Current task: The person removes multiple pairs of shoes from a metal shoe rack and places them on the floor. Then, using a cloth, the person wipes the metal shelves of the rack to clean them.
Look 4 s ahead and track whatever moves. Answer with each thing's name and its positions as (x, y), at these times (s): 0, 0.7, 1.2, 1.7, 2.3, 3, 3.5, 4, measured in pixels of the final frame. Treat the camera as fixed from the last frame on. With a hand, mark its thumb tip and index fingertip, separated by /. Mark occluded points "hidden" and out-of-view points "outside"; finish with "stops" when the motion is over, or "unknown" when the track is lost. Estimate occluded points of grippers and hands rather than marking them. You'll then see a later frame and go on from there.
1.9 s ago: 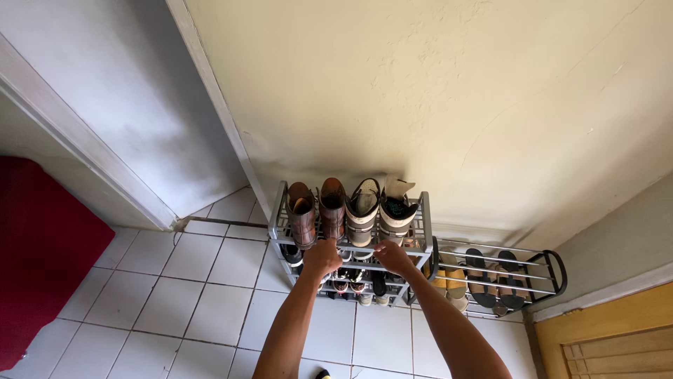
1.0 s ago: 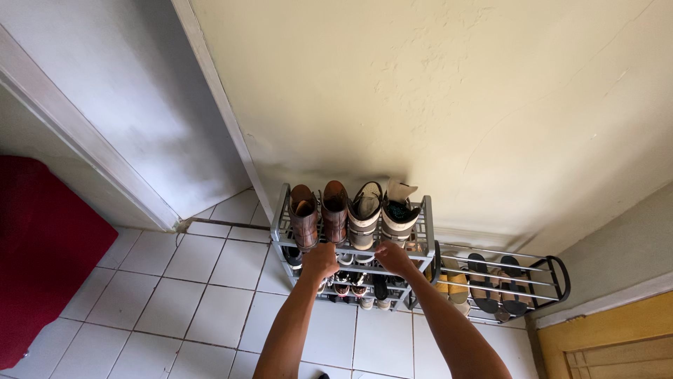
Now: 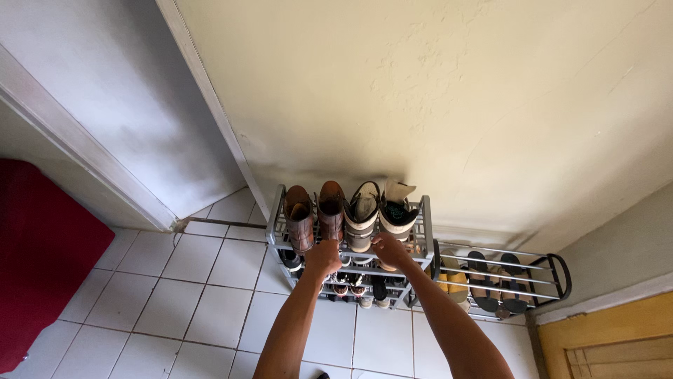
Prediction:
checkered cloth: (324, 281) (329, 280) (342, 272) (354, 267) (358, 258) (344, 373) outside outside
white and grey high-top sneaker: (362, 214) (362, 214) (362, 214) (360, 205) (364, 203) (341, 295) outside (255, 373)
white and grey high-top sneaker with sock: (396, 214) (396, 214) (396, 214) (393, 207) (396, 206) (390, 291) outside (282, 367)
left hand: (335, 261)/(333, 250) (334, 264)/(340, 249) (348, 250)/(349, 243) (358, 249)/(351, 213) (363, 238)/(355, 222) (346, 336)/(339, 324) outside outside
right hand: (372, 248)/(373, 242) (370, 246)/(371, 240) (372, 244)/(374, 234) (385, 240)/(389, 224) (380, 235)/(387, 227) (392, 330)/(394, 316) outside outside

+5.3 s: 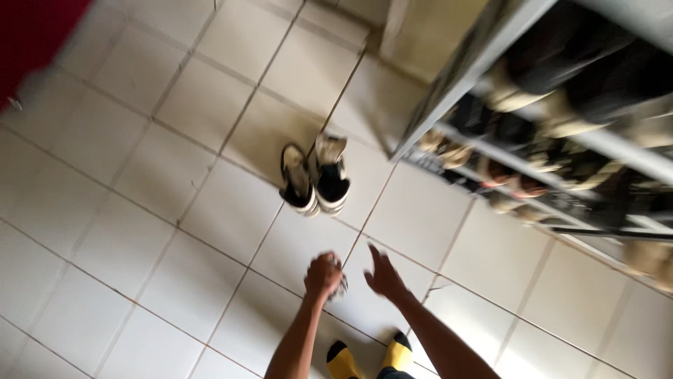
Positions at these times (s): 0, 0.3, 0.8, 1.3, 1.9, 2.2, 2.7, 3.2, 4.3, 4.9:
checkered cloth: (339, 286) (357, 344) hidden hidden hidden outside (295, 317) (285, 260) (459, 295) (553, 282)
brown leather boot: outside outside outside outside hidden outside (272, 278) (264, 234) (322, 318) (322, 318)
brown leather boot: outside outside outside outside hidden outside (292, 259) (279, 223) hidden hidden
left hand: (339, 263)/(336, 264) (377, 263)/(356, 302) unknown
right hand: (364, 271)/(371, 240) (455, 315)/(474, 270) unknown

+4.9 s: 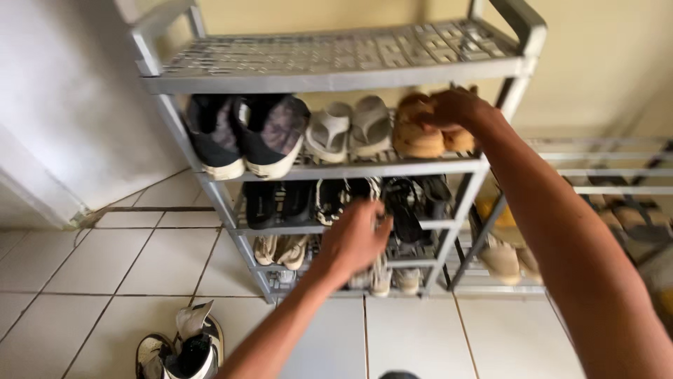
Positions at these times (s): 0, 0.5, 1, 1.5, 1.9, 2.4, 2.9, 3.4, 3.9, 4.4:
checkered cloth: (370, 274) (368, 272) (363, 158) (361, 163) (367, 138) (285, 301) outside outside outside (271, 310)
pair of tan clogs: (431, 128) (447, 110) (437, 123) (439, 112) (423, 111) (345, 218) outside outside outside outside
light grey sandal: (370, 126) (370, 126) (381, 119) (381, 110) (370, 123) (345, 150) stops
left hand: (388, 225)/(382, 216) (382, 229)/(370, 213) (367, 128)/(370, 105) (366, 132)/(367, 104) (380, 98)/(373, 84) (311, 246)/(312, 238) outside outside outside (285, 256)/(280, 242)
right hand: (420, 118)/(424, 109) (422, 99)/(424, 95) (417, 103)/(419, 100) (415, 86)/(414, 87) (405, 81)/(402, 80) (341, 249)/(340, 222) outside outside outside (312, 249)/(301, 238)

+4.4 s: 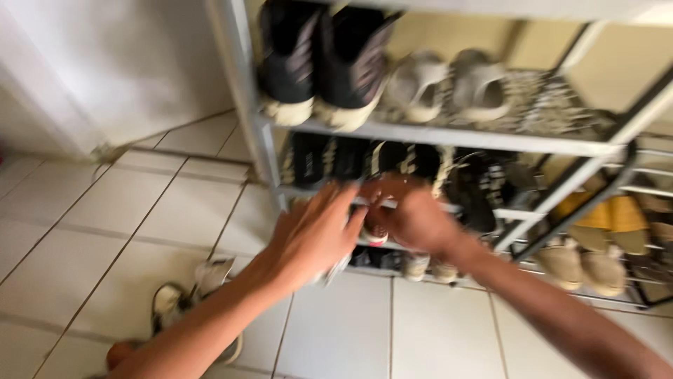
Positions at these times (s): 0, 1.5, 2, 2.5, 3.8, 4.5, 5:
checkered cloth: (332, 270) (329, 289) outside outside (283, 131) (286, 234) outside
light grey sandal: (416, 87) (338, 176) outside outside hidden outside outside
light grey sandal: (478, 86) (390, 192) (287, 361) outside hidden outside outside
black high-top sneaker: (288, 63) (288, 63) hidden hidden (286, 30) (283, 38) (170, 334)
black high-top sneaker: (352, 68) (352, 68) hidden hidden (358, 43) (397, 48) (302, 256)
left hand: (355, 216)/(348, 201) (332, 234)/(326, 226) outside outside (307, 75)/(287, 51) (321, 131)/(292, 122) (245, 364)/(216, 375)
right hand: (379, 215)/(371, 201) (372, 240)/(375, 238) outside outside (324, 90)/(344, 37) (361, 156)/(389, 111) (294, 373)/(295, 347)

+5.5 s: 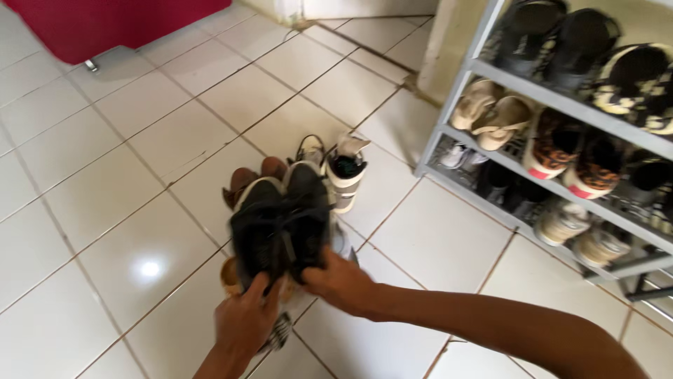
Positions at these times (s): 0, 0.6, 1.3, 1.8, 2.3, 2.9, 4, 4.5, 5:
checkered cloth: (278, 333) outside (354, 293) (502, 193) outside outside outside outside outside
black high-top sneaker: (260, 232) (160, 326) (175, 321) hidden hidden hidden hidden hidden hidden
black high-top sneaker: (306, 219) (202, 298) (216, 315) hidden hidden hidden hidden hidden hidden
left hand: (281, 285)/(266, 285) (194, 364)/outside (233, 329)/(220, 329) (554, 149)/(541, 137) outside outside outside outside outside
right hand: (307, 293)/(310, 284) (215, 355)/(218, 348) (277, 318)/(250, 309) (597, 178)/(583, 162) outside outside outside outside outside

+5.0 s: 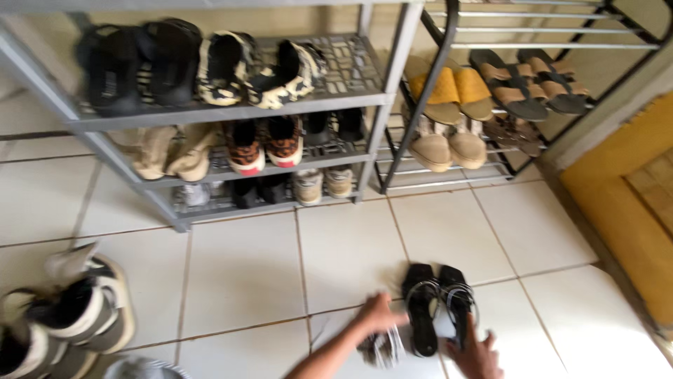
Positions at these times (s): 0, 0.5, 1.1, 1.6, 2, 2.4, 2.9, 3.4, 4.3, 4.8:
checkered cloth: (383, 345) (256, 147) (251, 117) (309, 198) (360, 317) (372, 342) (424, 356) (423, 373) (146, 137) (149, 127)
black and cream camouflage slide: (224, 67) (224, 67) (221, 41) (272, 102) (343, 242) (357, 271) (409, 282) (418, 287) (380, 280) (380, 280)
black and cream camouflage slide: (284, 76) (284, 76) (291, 52) (329, 95) (376, 241) (386, 272) (440, 281) (450, 286) hidden hidden
black flip-flop: (110, 68) (110, 68) (110, 68) (110, 68) (110, 68) (110, 68) (110, 68) (110, 68) (112, 34) (105, 29)
black flip-flop: (169, 61) (169, 61) (169, 61) (169, 61) (169, 61) (169, 61) (169, 61) (169, 61) (170, 34) (167, 29)
left hand: (406, 320)/(387, 304) (223, 76)/(231, 114) (219, 69)/(219, 91) (278, 145)/(284, 164) (342, 271)/(344, 291) (357, 303)/(358, 318) (412, 317)/(409, 327) (427, 324)/(419, 347) (143, 71)/(67, 51) (135, 67)/(85, 65)
right hand: (446, 345)/(471, 312) (320, 115)/(325, 139) (267, 68)/(277, 96) (333, 134)/(329, 152) (378, 268)/(373, 278) (387, 289)/(386, 303) (445, 296)/(445, 309) (450, 307)/(456, 333) (183, 49)/(208, 75) (168, 42)/(184, 58)

